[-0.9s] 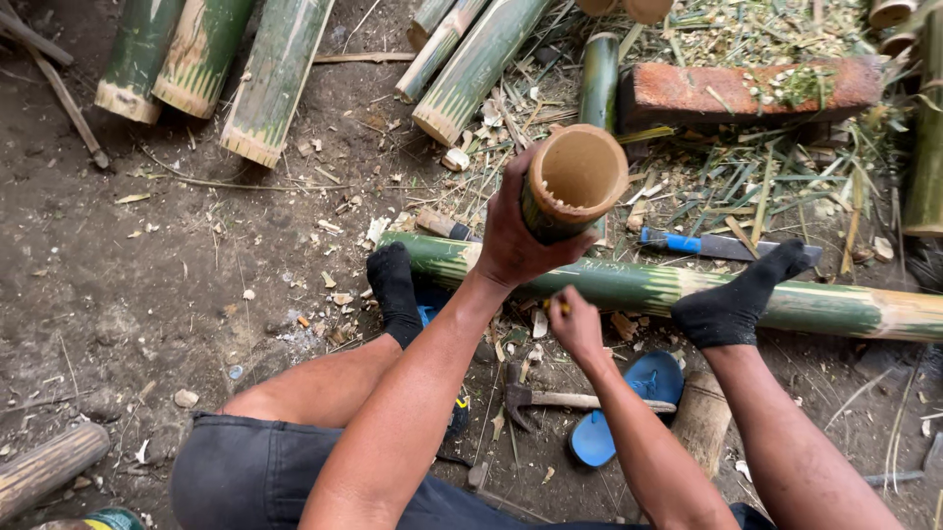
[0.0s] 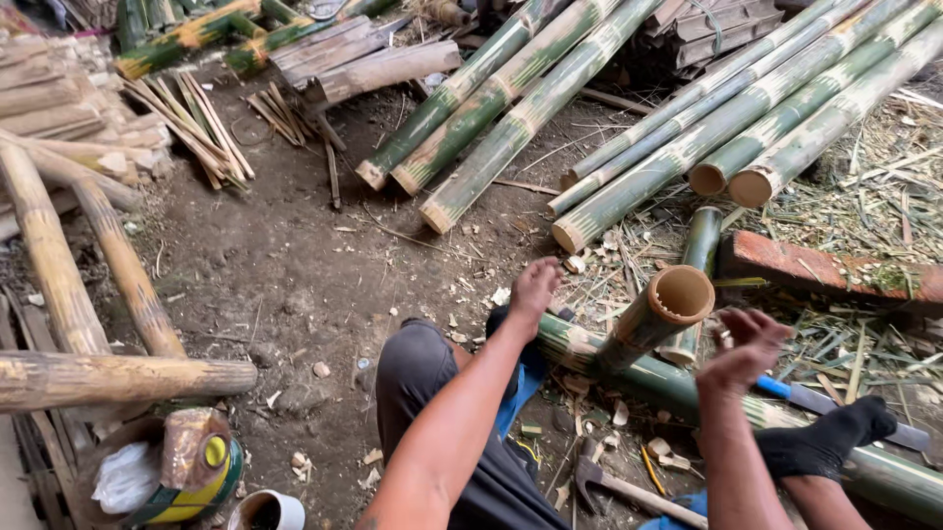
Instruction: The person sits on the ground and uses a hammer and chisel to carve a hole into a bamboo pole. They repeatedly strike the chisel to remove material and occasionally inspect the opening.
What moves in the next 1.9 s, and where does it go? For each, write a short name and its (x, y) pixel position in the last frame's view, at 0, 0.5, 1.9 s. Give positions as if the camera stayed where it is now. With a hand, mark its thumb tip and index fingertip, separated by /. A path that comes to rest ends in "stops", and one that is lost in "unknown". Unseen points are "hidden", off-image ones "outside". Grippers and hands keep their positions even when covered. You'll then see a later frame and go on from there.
short green bamboo tube: (648, 322) (677, 335) (618, 248)
left hand: (553, 272)/(559, 262) (652, 269)/(676, 278) (518, 316)/(529, 297)
right hand: (787, 327)/(747, 307) (713, 346)/(694, 327) (595, 349)/(609, 340)

